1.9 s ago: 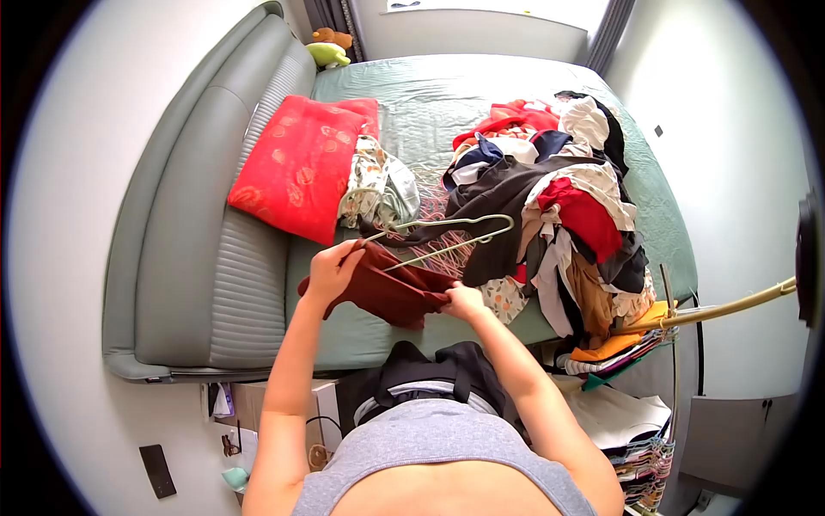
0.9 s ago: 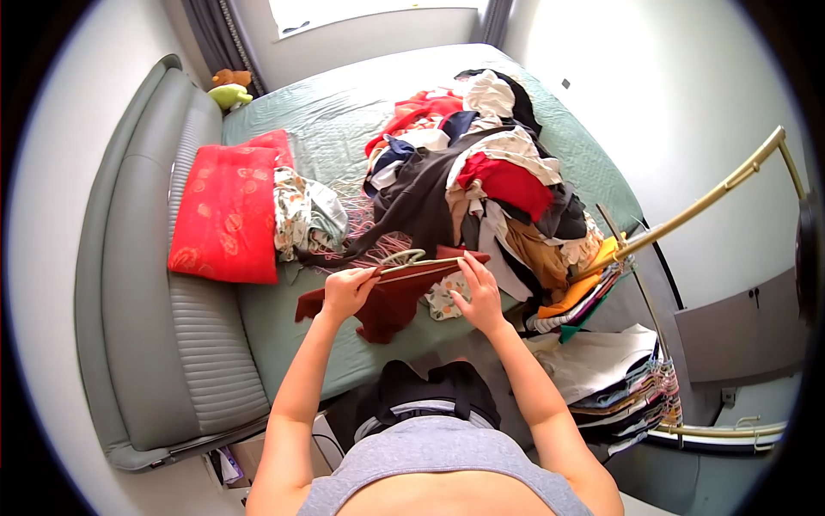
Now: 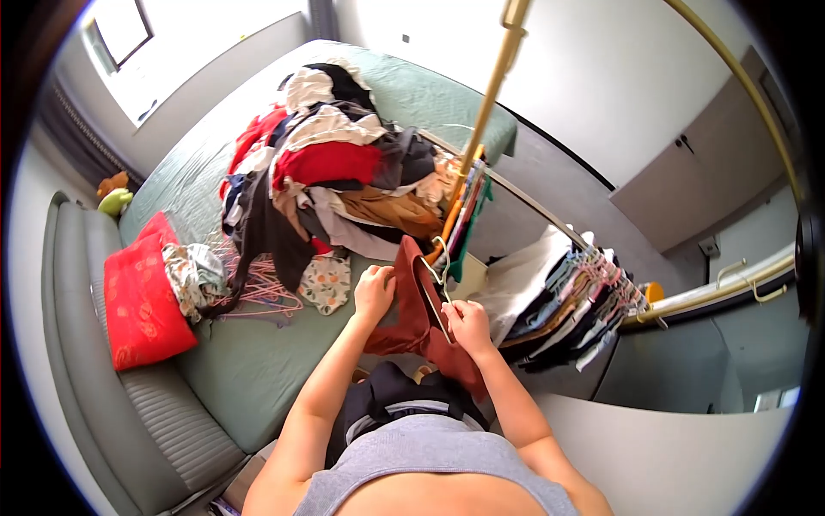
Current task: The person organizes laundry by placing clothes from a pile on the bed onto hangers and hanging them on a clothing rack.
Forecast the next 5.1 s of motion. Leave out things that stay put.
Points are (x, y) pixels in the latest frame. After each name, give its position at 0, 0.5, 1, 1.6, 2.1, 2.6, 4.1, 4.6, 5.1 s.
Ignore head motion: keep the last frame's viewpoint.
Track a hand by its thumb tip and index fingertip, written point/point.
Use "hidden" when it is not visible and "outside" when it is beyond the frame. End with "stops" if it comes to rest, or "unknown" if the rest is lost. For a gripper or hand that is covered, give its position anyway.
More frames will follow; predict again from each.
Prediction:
maroon pants: (415, 310) (490, 290) (498, 261) (476, 250) hidden hidden hidden hidden hidden
pale green hanger: (433, 286) (501, 282) (519, 214) (490, 207) hidden hidden hidden hidden hidden
red pants: (327, 164) (327, 164) (327, 164) (327, 164) (327, 164) (325, 171) (300, 276) (310, 272) (253, 335)
left hand: (393, 280)/(392, 270) (464, 284)/(466, 279) (490, 238)/(493, 236) (454, 218)/(455, 219) (394, 231)/(396, 230) (278, 184)/(269, 181) (270, 262)/(266, 247) (287, 338)/(287, 343) (191, 347)/(193, 340)
right hand: (445, 305)/(448, 314) (499, 312)/(495, 310) (512, 237)/(507, 233) (482, 222)/(482, 220) (447, 211)/(453, 196) (390, 214)/(389, 210) (281, 242)/(269, 241) (286, 203)/(277, 202) (281, 305)/(283, 296)

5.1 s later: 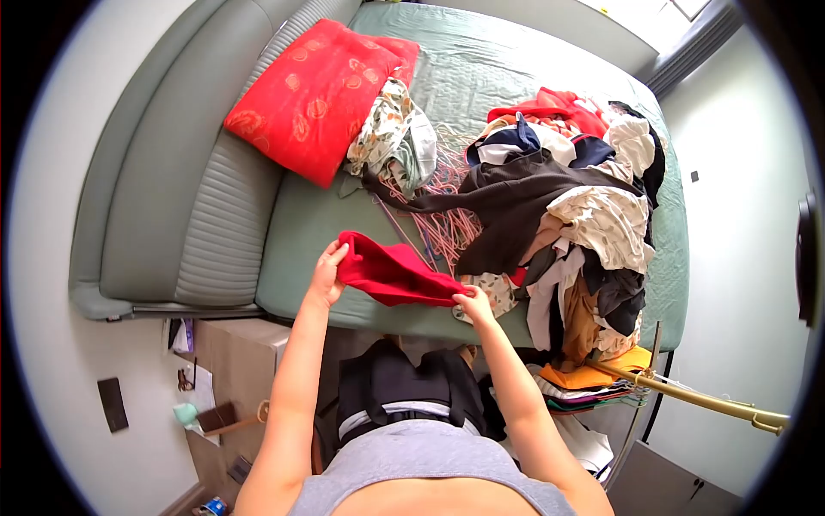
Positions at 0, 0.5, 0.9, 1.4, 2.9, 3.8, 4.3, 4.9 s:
red pants: (397, 275) (374, 260) (364, 256) (360, 254) (356, 252) (365, 277) (436, 280) (502, 365)
pale pink hanger: hidden (430, 247) (411, 237) (452, 266) (388, 219) (387, 237) (448, 272) (536, 400)
dark gray ribbed pants: (513, 206) (513, 206) (513, 206) (527, 199) (510, 226) stops
left hand: (344, 244)/(353, 238) (340, 236)/(345, 247) (323, 239)/(326, 243) (318, 215)/(318, 228) (326, 230)/(323, 222) (295, 245)/(292, 238) (369, 263)/(368, 254) (503, 386)/(512, 382)
right hand: (454, 296)/(461, 287) (438, 240)/(442, 234) (414, 215)/(415, 219) (461, 239)/(455, 235) (510, 257)/(508, 253) (426, 297)/(436, 289) (501, 321)/(510, 318) (542, 417)/(545, 409)

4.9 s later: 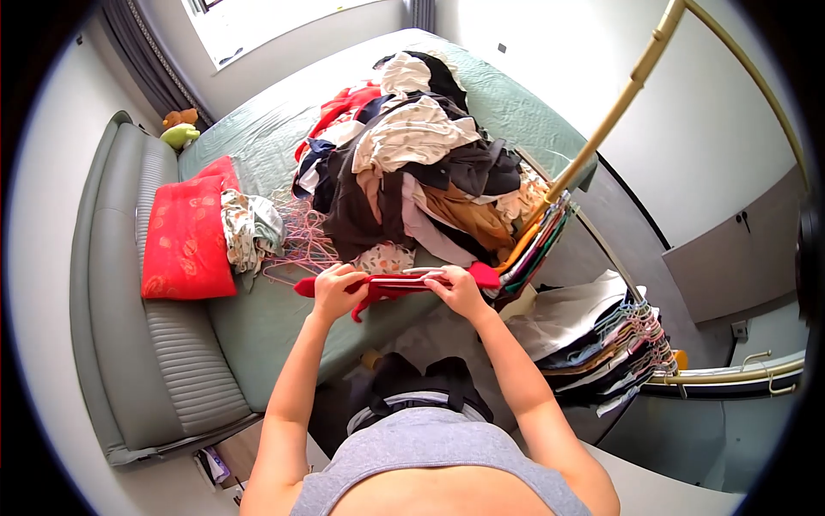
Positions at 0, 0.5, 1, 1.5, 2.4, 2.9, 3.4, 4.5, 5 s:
red pants: (393, 286) (485, 313) (535, 315) (571, 317) (539, 278) (545, 266) hidden hidden hidden
pale pink hanger: (405, 275) (505, 304) (559, 323) (586, 299) (562, 241) (564, 231) hidden hidden hidden
cream patterned pants: (410, 133) (410, 133) (410, 133) (410, 133) (410, 133) (410, 133) (410, 140) (409, 210) (339, 284)
left hand: (365, 286)/(365, 277) (466, 292)/(469, 290) (509, 266)/(513, 252) (547, 264)/(553, 255) (536, 234)/(539, 233) (515, 239)/(517, 235) (375, 166)/(368, 158) (344, 222)/(352, 219) (274, 306)/(264, 287)
right hand: (429, 283)/(429, 277) (516, 311)/(514, 306) (568, 336)/(567, 333) (583, 309)/(581, 311) (556, 246)/(560, 240) (553, 242)/(564, 234) (480, 223)/(480, 215) (447, 192)/(440, 184) (373, 245)/(369, 240)

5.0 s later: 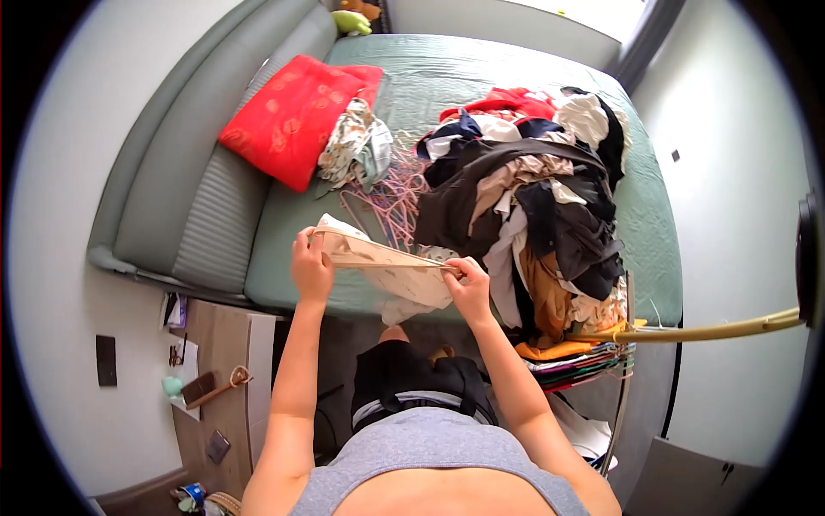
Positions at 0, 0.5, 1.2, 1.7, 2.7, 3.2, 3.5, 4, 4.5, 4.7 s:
cream patterned pants: (393, 271) (347, 280) (355, 240) (331, 244) (320, 228) (305, 202) (327, 225) (314, 228) (360, 260) (371, 272)
pink hanger: hidden hidden hidden hidden (331, 208) (342, 209) (350, 206) (342, 186) (350, 235) (373, 265)
left hand: (321, 252)/(323, 229) (344, 234)/(344, 234) (294, 217)/(292, 214) (282, 210)/(288, 214) (280, 199)/(280, 199) (328, 204)/(330, 200) (319, 191)/(319, 189) (300, 187)/(303, 183) (302, 228)/(304, 223) (325, 249)/(327, 244)
right hand: (448, 270)/(448, 263) (347, 238)/(345, 216) (393, 249)/(387, 247) (366, 234)/(366, 236) (358, 217)/(357, 222) (345, 214)/(346, 214) (356, 203)/(363, 198) (307, 244)/(317, 241) (415, 278)/(420, 274) (435, 309)/(439, 308)

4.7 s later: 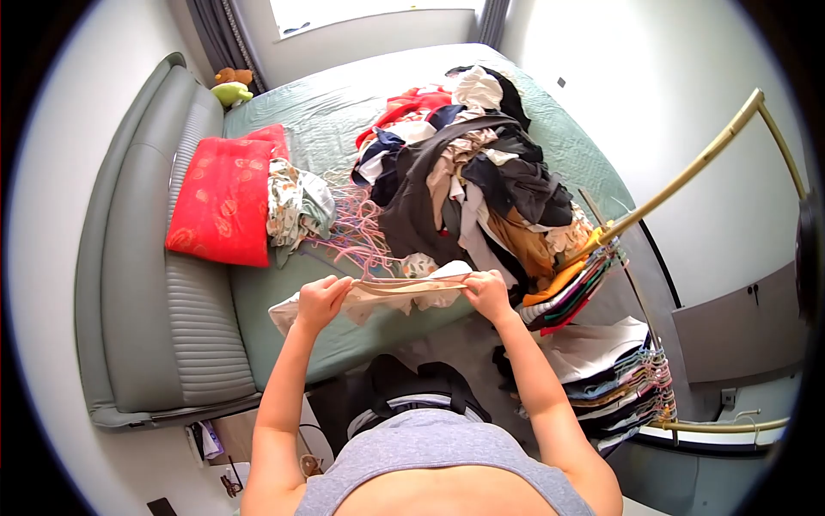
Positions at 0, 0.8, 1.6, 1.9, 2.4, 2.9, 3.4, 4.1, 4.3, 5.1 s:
cream patterned pants: (387, 294) (542, 378) (589, 380) (584, 329) (593, 307) (599, 293) (581, 291) hidden hidden hidden
pink hanger: (397, 280) (561, 353) (613, 350) (615, 310) (611, 296) (611, 281) (601, 268) hidden hidden hidden
dark gray ribbed pants: (412, 206) (412, 206) (412, 206) (412, 206) (412, 206) (412, 206) (412, 206) (426, 168) (443, 165) (465, 219)
left hand: (350, 287)/(350, 281) (502, 333)/(501, 322) (573, 349)/(581, 341) (597, 310)/(603, 303) (596, 284)/(601, 279) (594, 284)/(597, 279) (543, 271)/(544, 264) (425, 186)/(416, 181) (456, 179)/(450, 171) (467, 233)/(463, 238)
right hand: (463, 290)/(467, 288) (580, 374)/(582, 374) (604, 367)/(593, 369) (603, 321)/(598, 323) (604, 303)/(600, 306) (599, 296)/(599, 297) (586, 279)/(596, 277) (512, 241)/(512, 236) (487, 209)/(487, 209) (488, 243)/(494, 219)

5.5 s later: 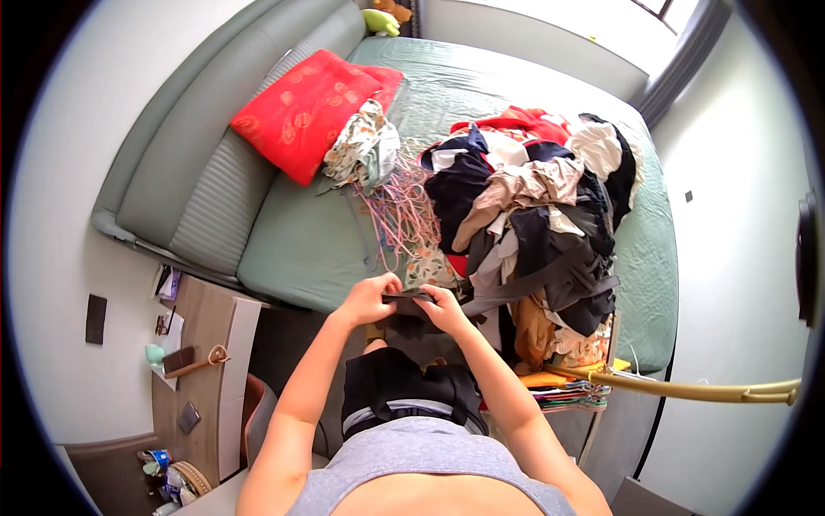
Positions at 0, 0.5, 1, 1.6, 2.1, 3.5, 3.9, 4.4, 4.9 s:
dark gray ribbed pants: (412, 310) (329, 251) (318, 237) (318, 226) (314, 228) (391, 267) (423, 278) (428, 266) (403, 261)
purple hanger: hidden (362, 214) (362, 214) (359, 196) (328, 215) (425, 242) (443, 262) (459, 247) (436, 265)
left hand: (396, 304)/(396, 291) (254, 241)/(253, 239) (282, 203)/(289, 197) (286, 205)/(293, 210) (283, 181)/(288, 180) (357, 218)/(359, 207) (388, 226)/(393, 216) (410, 220)/(419, 213) (411, 200)/(423, 198)
right hand: (413, 299)/(412, 296) (365, 220)/(360, 218) (361, 232)/(362, 229) (361, 212)/(360, 213) (349, 205)/(351, 205) (442, 301)/(455, 298) (476, 324)/(489, 320) (438, 323)/(449, 323) (444, 292)/(446, 298)

